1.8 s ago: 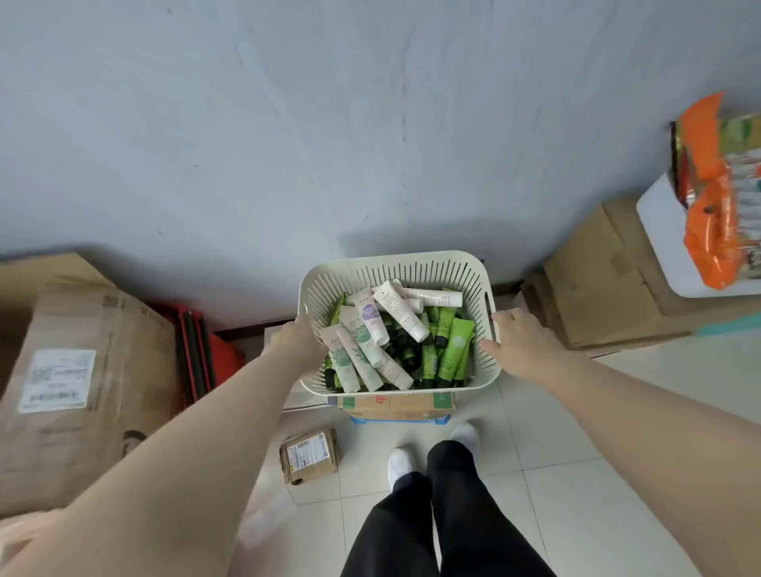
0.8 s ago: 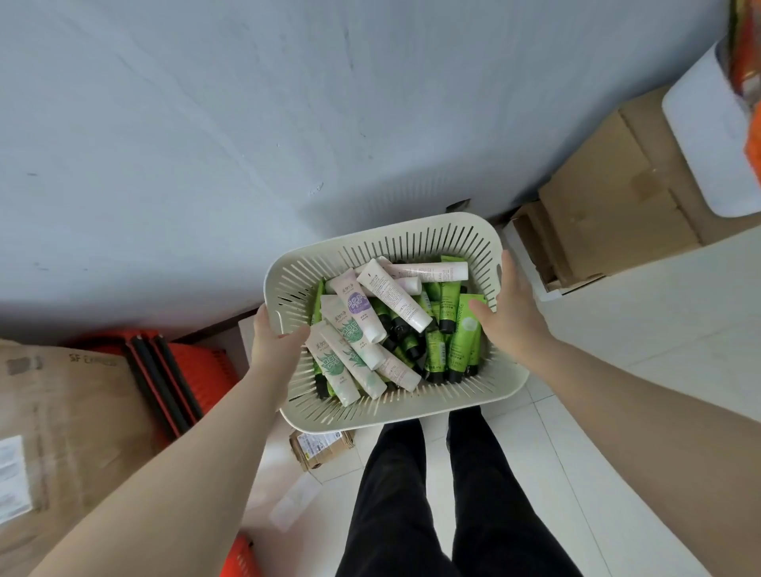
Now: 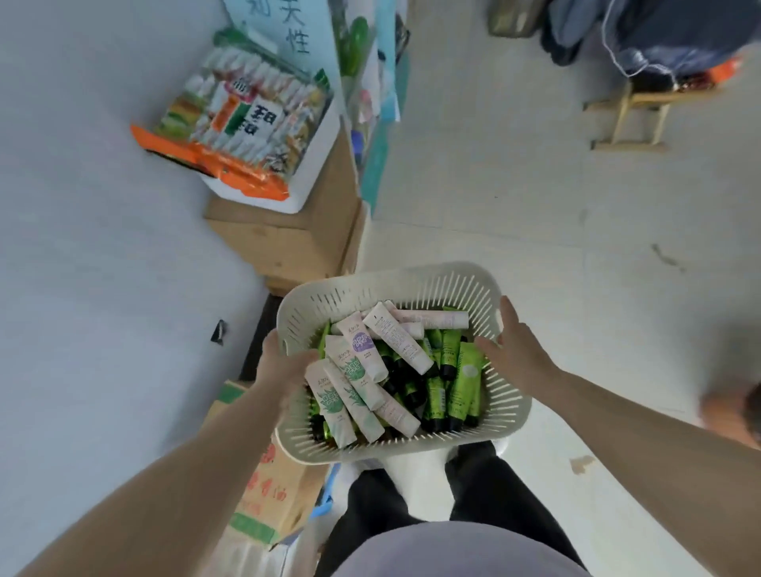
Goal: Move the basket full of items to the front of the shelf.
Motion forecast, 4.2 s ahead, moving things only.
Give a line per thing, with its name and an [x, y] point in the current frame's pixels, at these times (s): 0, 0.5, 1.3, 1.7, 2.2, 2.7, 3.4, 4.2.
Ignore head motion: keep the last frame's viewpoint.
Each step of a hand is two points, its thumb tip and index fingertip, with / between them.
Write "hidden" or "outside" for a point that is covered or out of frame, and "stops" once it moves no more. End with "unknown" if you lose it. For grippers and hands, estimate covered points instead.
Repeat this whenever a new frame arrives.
cream slotted plastic basket: [401, 364] [673, 282] outside outside outside outside outside outside
left hand: [319, 357]/[289, 333] [582, 229]/[548, 207] outside outside outside outside outside outside
right hand: [474, 336]/[503, 294] outside outside outside outside outside outside outside

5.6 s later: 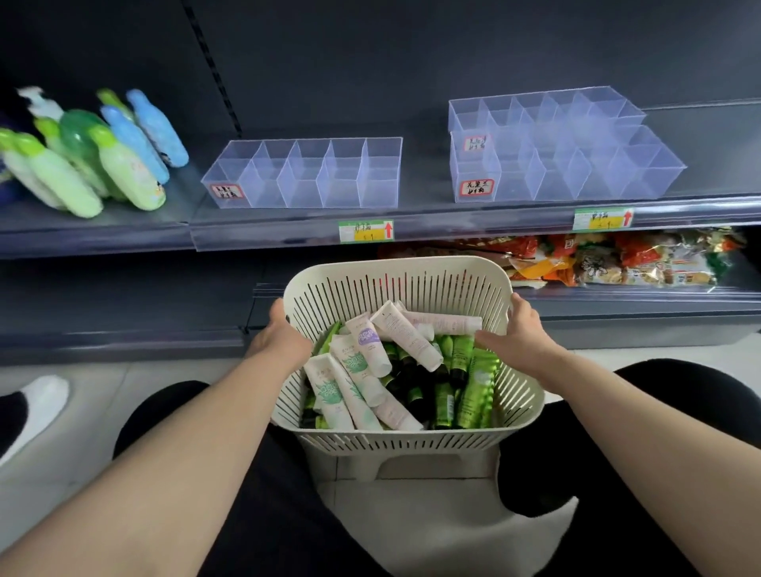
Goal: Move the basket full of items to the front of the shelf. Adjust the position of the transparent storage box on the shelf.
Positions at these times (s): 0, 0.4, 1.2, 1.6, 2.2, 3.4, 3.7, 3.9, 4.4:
transparent divided storage box: [307, 173] [307, 173] [307, 173] [332, 176] [338, 178] stops
white tube with purple print: [407, 335] [407, 335] [407, 335] [407, 335] [407, 335] [407, 335] [404, 331] [400, 328] [434, 316]
left hand: [298, 340]/[286, 303] [324, 312]/[312, 276] [294, 203]/[287, 159] [314, 214]/[297, 172] [342, 243]/[339, 200] [369, 316]/[380, 309] [372, 323]/[381, 314] stops
right hand: [476, 334]/[512, 296] [425, 306]/[417, 296] [363, 219]/[369, 164] [384, 206]/[395, 170] [388, 231]/[393, 189] [483, 356]/[472, 336] [423, 339]/[423, 325] [414, 350]/[415, 322] [437, 345]/[448, 329]

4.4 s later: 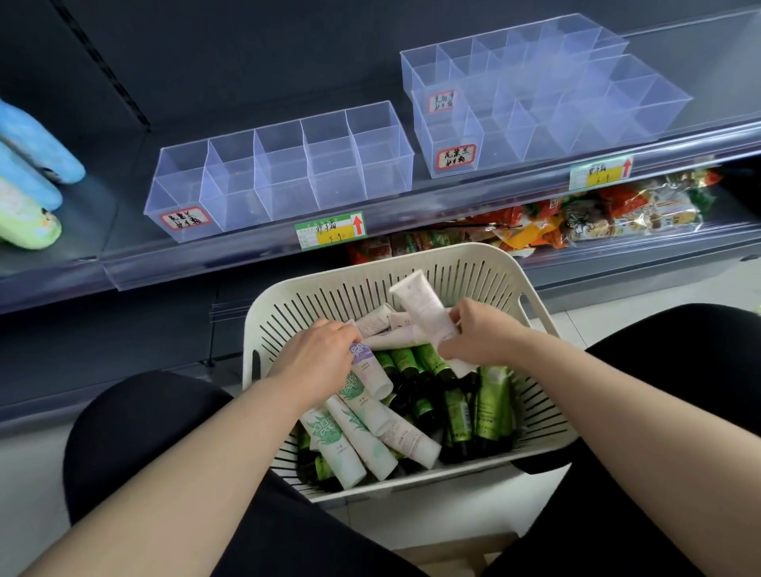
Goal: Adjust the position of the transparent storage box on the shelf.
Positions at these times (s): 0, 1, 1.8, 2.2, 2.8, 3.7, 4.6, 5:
transparent divided storage box: [283, 169] [283, 169] [283, 169] [283, 169] [283, 169] [283, 169] [283, 169] [301, 169]
transparent divided storage box: [511, 57] [511, 57] [511, 57] [511, 57] [511, 57] [513, 51] [460, 30] [309, 29]
white tube with purple print: [429, 316] [379, 341] [400, 337] stops
green tube with black cap: [492, 402] [492, 402] [463, 406] [461, 384] [465, 406] stops
left hand: [357, 343]/[366, 329] [323, 325]/[338, 297] [358, 347]/[372, 328] [345, 356]/[361, 335] [393, 209]/[408, 192] [440, 73]/[450, 58] [375, 52]/[373, 37] [184, 71]/[188, 68]
right hand: [440, 353]/[448, 329] [380, 365]/[373, 354] [444, 403]/[456, 387] [443, 359]/[445, 340] [480, 198]/[459, 171] [538, 125]/[516, 110] [449, 131]/[443, 120] [332, 176]/[300, 161]

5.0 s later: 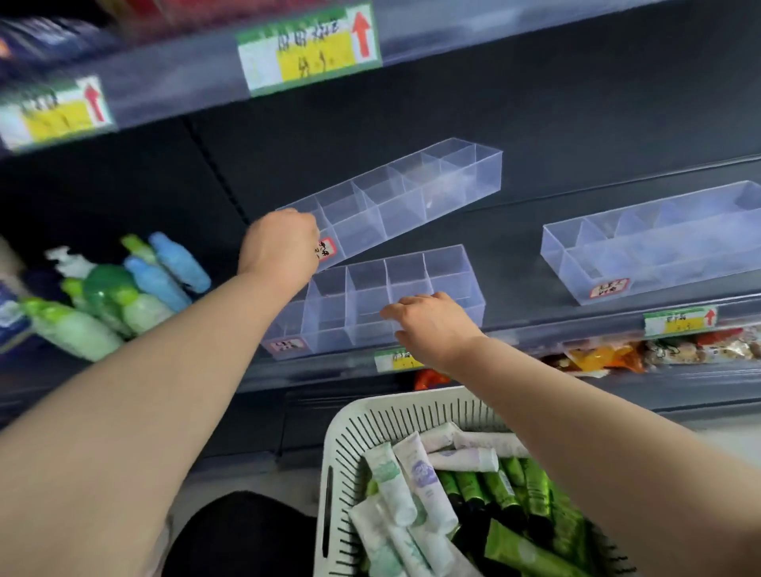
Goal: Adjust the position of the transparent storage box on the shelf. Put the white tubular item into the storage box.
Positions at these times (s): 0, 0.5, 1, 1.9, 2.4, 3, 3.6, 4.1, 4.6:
transparent divided storage box: [378, 300] [408, 293] [469, 282] [524, 264] stops
transparent divided storage box: [395, 200] [349, 226] [366, 229] [311, 279] [309, 306] stops
transparent divided storage box: [660, 242] [660, 242] [660, 242] [636, 241] stops
white tube with purple print: [426, 481] [426, 481] [426, 481] [426, 481] [426, 481] [426, 481] [422, 482] [425, 481] [469, 474]
white tube with green leaf print: [391, 483] [391, 483] [391, 483] [391, 483] [391, 483] [391, 483] [398, 496] [398, 500] [417, 496]
left hand: [300, 244]/[303, 239] [244, 278]/[256, 275] [264, 276]/[273, 277] [204, 333]/[216, 334] [195, 352]/[208, 350] [284, 338]/[295, 320] [370, 451]/[386, 430] [385, 461]/[376, 446] [421, 473]/[409, 459]
right hand: [407, 320]/[380, 304] [451, 313]/[414, 295] [515, 298]/[479, 284] [417, 325]/[406, 301] [397, 327]/[374, 296] [405, 362]/[381, 349] [415, 464]/[408, 459] [409, 467]/[425, 444] [461, 486]/[468, 449]

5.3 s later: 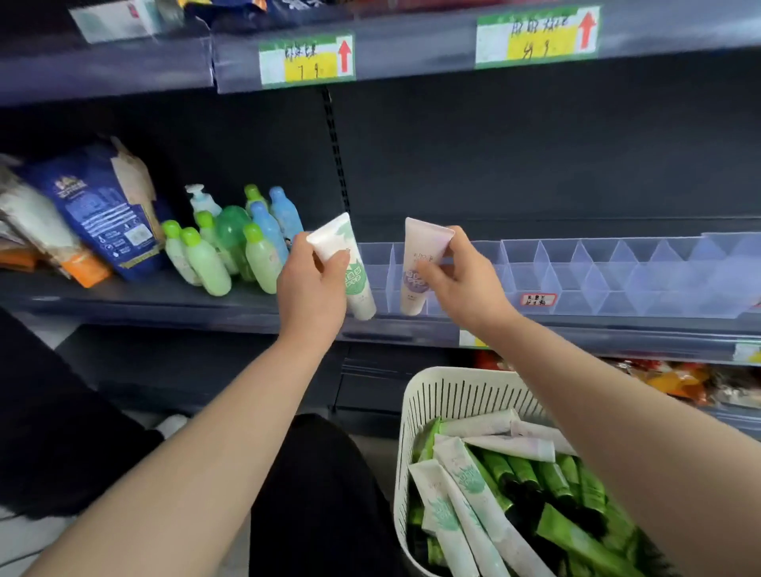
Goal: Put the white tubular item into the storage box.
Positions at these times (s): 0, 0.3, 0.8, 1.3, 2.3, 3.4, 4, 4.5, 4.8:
white tube with purple print: [420, 264] [355, 212] [339, 232] [341, 224] stops
white tube with purple print: [514, 446] [514, 446] [514, 446] [514, 446] [514, 446] [511, 457] [554, 461] [555, 447] [533, 385]
white tube with green leaf print: [346, 267] [300, 228] [313, 241] [325, 256] [317, 254] stops
white tube with green leaf print: [471, 482] [471, 482] [471, 482] [471, 482] [471, 482] [475, 494] [486, 518] [505, 443] [485, 365]
left hand: [339, 250]/[330, 248] [294, 217]/[284, 209] [310, 230]/[301, 217] [314, 246]/[306, 221] [453, 355]/[455, 338] [459, 451]/[452, 432] [489, 487]/[468, 429] [515, 445]/[499, 442] [503, 368]/[490, 359]
right hand: [423, 260]/[427, 247] [366, 206]/[367, 195] [346, 221]/[353, 218] [356, 228]/[362, 205] [515, 372]/[498, 361] [520, 466]/[524, 437] [547, 448]/[566, 446] [554, 415]/[566, 393] [533, 357]/[537, 355]

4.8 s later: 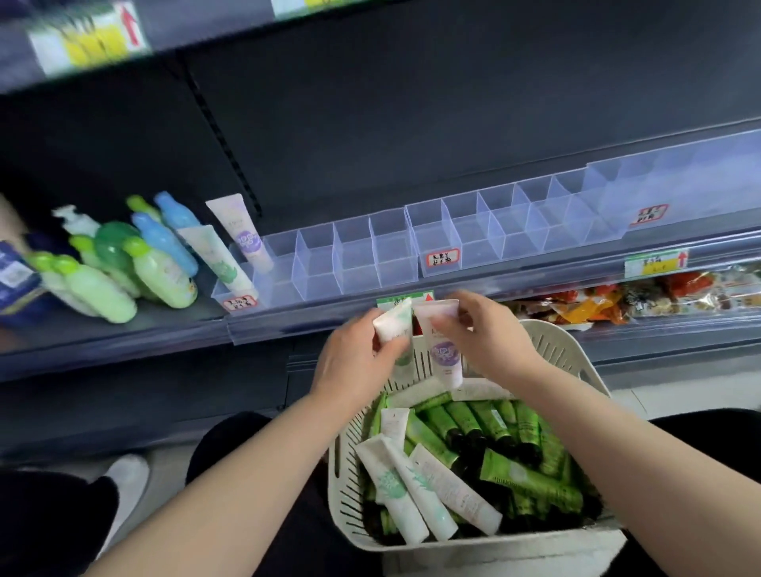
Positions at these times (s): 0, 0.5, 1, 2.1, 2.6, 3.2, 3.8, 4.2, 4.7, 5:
white tube with purple print: [441, 343] [315, 215] [265, 216] [272, 219] stops
white tube with green leaf print: [397, 333] [247, 231] [245, 233] [279, 277] [264, 256] stops
white tube with green leaf print: [422, 491] [422, 491] [422, 491] [422, 491] [422, 491] [422, 491] [428, 499] [436, 476] [447, 480] [443, 463]
white tube with green leaf print: [392, 489] [392, 489] [392, 489] [392, 489] [392, 489] [392, 489] [392, 489] [399, 501] [404, 500] [407, 478]
left hand: [408, 333]/[397, 327] [228, 223]/[218, 206] [216, 223]/[213, 203] [242, 234]/[245, 192] [371, 351]/[386, 319] [384, 438]/[394, 412] [376, 420]/[383, 387] [384, 437]/[386, 416] [392, 440]/[393, 413] [412, 435]/[408, 429]
right hand: [434, 315]/[440, 313] [319, 187]/[310, 181] [263, 189]/[256, 188] [324, 262]/[318, 249] [426, 362]/[418, 350] [438, 453]/[429, 446] [413, 452]/[380, 423] [449, 448]/[435, 434] [441, 453]/[446, 437] [446, 440]/[446, 431]

